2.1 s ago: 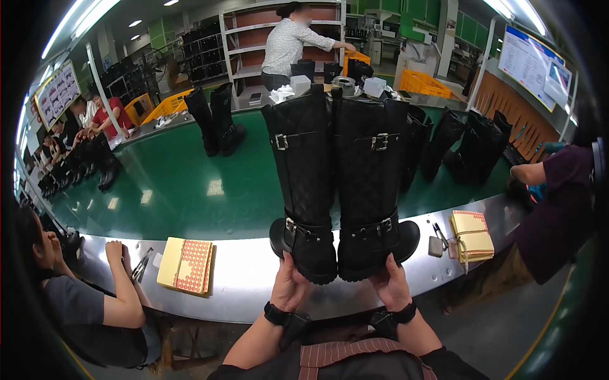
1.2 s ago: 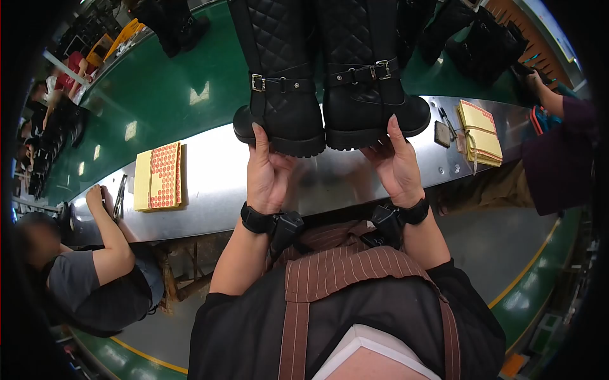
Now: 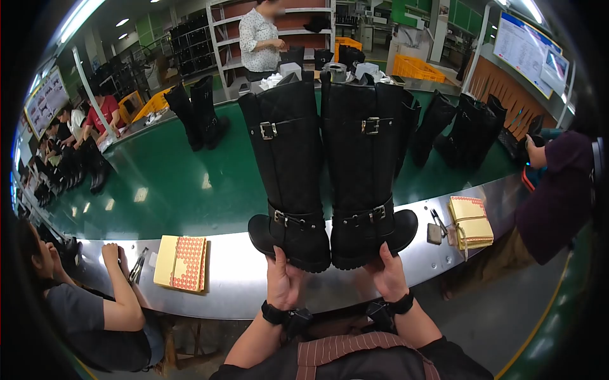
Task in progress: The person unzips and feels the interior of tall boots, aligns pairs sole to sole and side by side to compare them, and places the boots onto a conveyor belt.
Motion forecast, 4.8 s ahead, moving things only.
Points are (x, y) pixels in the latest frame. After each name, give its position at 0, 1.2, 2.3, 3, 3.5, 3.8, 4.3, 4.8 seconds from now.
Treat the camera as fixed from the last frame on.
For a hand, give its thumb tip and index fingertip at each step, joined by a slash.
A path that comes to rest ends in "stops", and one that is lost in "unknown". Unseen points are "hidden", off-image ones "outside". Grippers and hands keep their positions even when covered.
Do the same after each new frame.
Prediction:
tall black quilted boot: (287, 176) (288, 182) (277, 164) (224, 194) (238, 193) (228, 197) (289, 213) (323, 217)
tall black quilted boot: (364, 176) (371, 182) (368, 232) stops
left hand: (275, 247)/(276, 232) (283, 260)/(281, 238) (296, 250)/(321, 244) (250, 200)/(255, 190) (308, 175)/(320, 162) (304, 165)/(316, 156) (284, 248)/(307, 243) (291, 245)/(322, 241)
right hand: (385, 243)/(373, 232) (382, 255)/(374, 239) (392, 259)/(392, 236) (473, 206)/(473, 203) (472, 206)/(473, 203) (472, 204)/(473, 204) (479, 164)/(479, 166) (358, 188)/(364, 179)

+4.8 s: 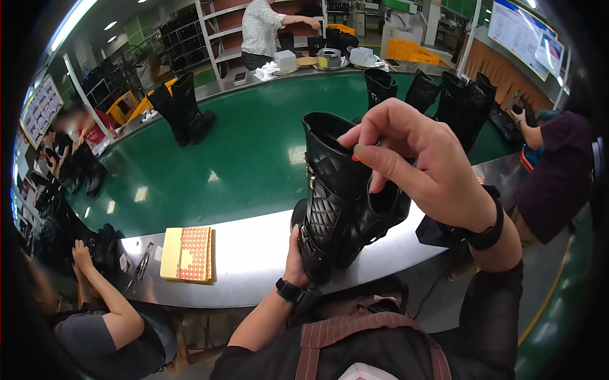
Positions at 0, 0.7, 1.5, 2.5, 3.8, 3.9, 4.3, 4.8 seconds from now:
tall black quilted boot: (328, 195) (333, 196) (309, 183) (266, 179) (225, 80) (224, 104) stops
tall black quilted boot: (376, 218) (376, 218) (376, 218) (241, 226) (252, 94) (242, 99) stops
small red sticker: (355, 158) (325, 156) (293, 156) (229, 59) hidden hidden hidden hidden
tall black quilted boot: (380, 87) (380, 87) (380, 87) (380, 87) (380, 87) (380, 87) (380, 87) (403, 77)
tall black quilted boot: (421, 92) (421, 92) (421, 92) (421, 92) (421, 92) (421, 92) (421, 92) (401, 118)
left hand: (297, 226)/(328, 220) (298, 222)/(327, 219) (311, 231)/(293, 206) (269, 158)/(258, 165) (270, 86)/(267, 87) (323, 73)/(317, 66) (425, 104)/(421, 73) (419, 95)/(404, 82)
right hand: (367, 153)/(372, 145) (358, 138)/(354, 122) (383, 242)/(385, 211) (381, 182)/(376, 179) (378, 187)/(375, 186) stops

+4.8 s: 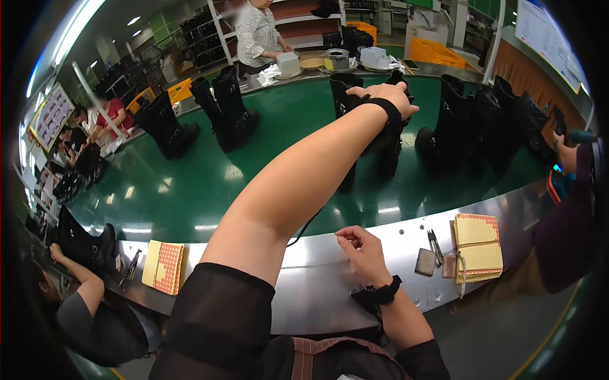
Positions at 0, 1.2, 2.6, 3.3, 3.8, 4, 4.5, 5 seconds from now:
tall black quilted boot: (344, 100) (194, 370) (194, 370) (188, 301) (224, 259) (223, 257) (214, 264) (219, 265)
tall black quilted boot: (390, 142) (344, 280) (361, 277) stops
left hand: (414, 112)/(396, 93) outside/(165, 332) (202, 329)/(133, 277) (193, 359)/(160, 325) (272, 312)/(269, 298) (271, 306)/(267, 294) stops
right hand: (339, 239)/(338, 236) (318, 316)/(323, 300) (367, 324)/(396, 317) (255, 269)/(257, 260) (279, 293)/(287, 289) (277, 292)/(288, 294) (268, 292)/(274, 306) (221, 307)/(234, 329)

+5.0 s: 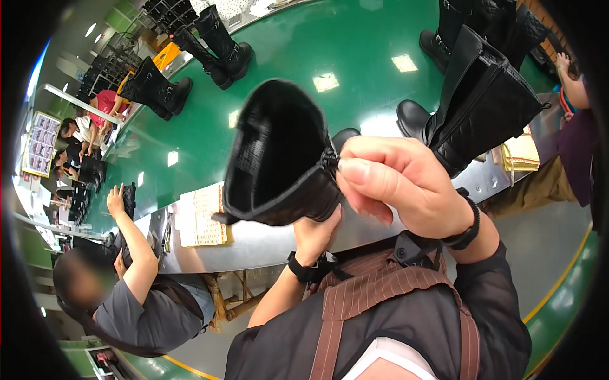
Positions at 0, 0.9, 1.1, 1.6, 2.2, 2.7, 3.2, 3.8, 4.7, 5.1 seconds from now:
tall black quilted boot: (285, 161) (254, 163) (254, 163) (254, 163) (254, 163) (254, 163) (254, 163) (252, 162) (251, 124) (242, 128)
tall black quilted boot: (473, 106) (476, 106) (466, 108) (475, 116) (465, 113) (473, 116) (458, 122) (430, 125) (387, 90) (406, 89)
left hand: (340, 208)/(333, 197) (336, 231)/(326, 234) (400, 201)/(374, 150) (426, 118)/(422, 92) (424, 182)/(420, 183) (459, 150)/(451, 188) (396, 229)/(382, 238) (316, 172)/(312, 155) (292, 135)/(309, 122) (304, 142)/(309, 124)
right hand: (343, 170)/(358, 211) (524, 118)/(523, 96) (526, 140)/(528, 138) (529, 144)/(549, 124) (438, 188)/(439, 167) (438, 186)/(438, 168) (427, 204)/(427, 170) (383, 170)/(378, 149) (362, 124)/(345, 109) (360, 134)/(353, 111)

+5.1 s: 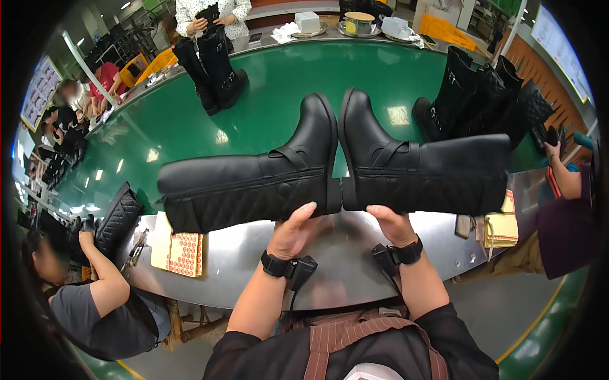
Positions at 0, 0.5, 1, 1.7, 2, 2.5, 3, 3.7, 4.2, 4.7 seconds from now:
tall black quilted boot: (257, 180) (304, 240) (300, 250) (290, 117) (297, 118) (294, 119) (289, 116) (352, 170) (330, 278) (355, 305)
tall black quilted boot: (419, 169) (368, 235) (371, 246) (355, 116) (357, 115) (359, 115) (363, 112) (455, 173) (386, 279) (409, 305)
left hand: (313, 206)/(320, 186) (291, 188)/(301, 171) (295, 191)/(318, 186) (275, 185)/(294, 172) (280, 184)/(292, 172) (282, 186)/(286, 174) (283, 186)/(278, 171) (277, 202)/(308, 185) (275, 220)/(318, 204) (293, 236)/(338, 211)
right hand: (369, 208)/(365, 182) (385, 187)/(383, 157) (384, 184)/(360, 176) (388, 178)/(374, 172) (387, 178)/(375, 171) (387, 179)/(377, 173) (386, 182)/(382, 169) (365, 208)/(364, 176) (399, 223)/(406, 171) (415, 175)/(414, 177)

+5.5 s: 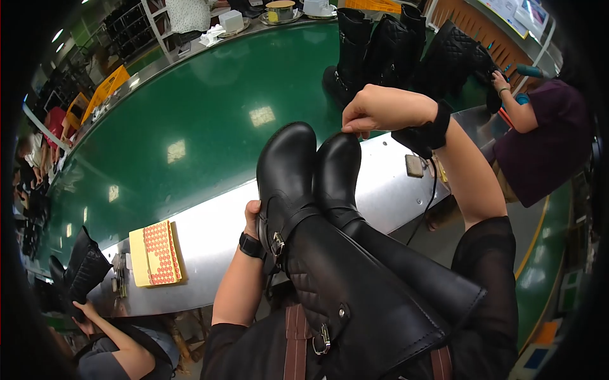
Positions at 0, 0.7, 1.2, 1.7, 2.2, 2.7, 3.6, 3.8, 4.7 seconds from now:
tall black quilted boot: (328, 261) (331, 260) (333, 259) (335, 261) (332, 257) (333, 253) (322, 158) (327, 161) (255, 124)
tall black quilted boot: (385, 247) (395, 237) (395, 231) (398, 235) (395, 232) (387, 214) (360, 86) (377, 101) (324, 157)
left hand: (254, 202)/(290, 179) (249, 194)/(292, 178) (251, 192)/(295, 175) (249, 195)/(295, 175) (247, 195)/(291, 170) (244, 194)/(286, 173) (249, 185)/(253, 172) (315, 224)/(315, 203) (323, 181)/(285, 153)
right hand: (347, 131)/(360, 133) (336, 142)/(350, 133) (343, 153)/(346, 138) (328, 137)/(345, 129) (285, 146)/(298, 118) (395, 208)/(357, 179) (323, 178)/(329, 157) (331, 203)/(336, 173) (343, 237)/(337, 205)

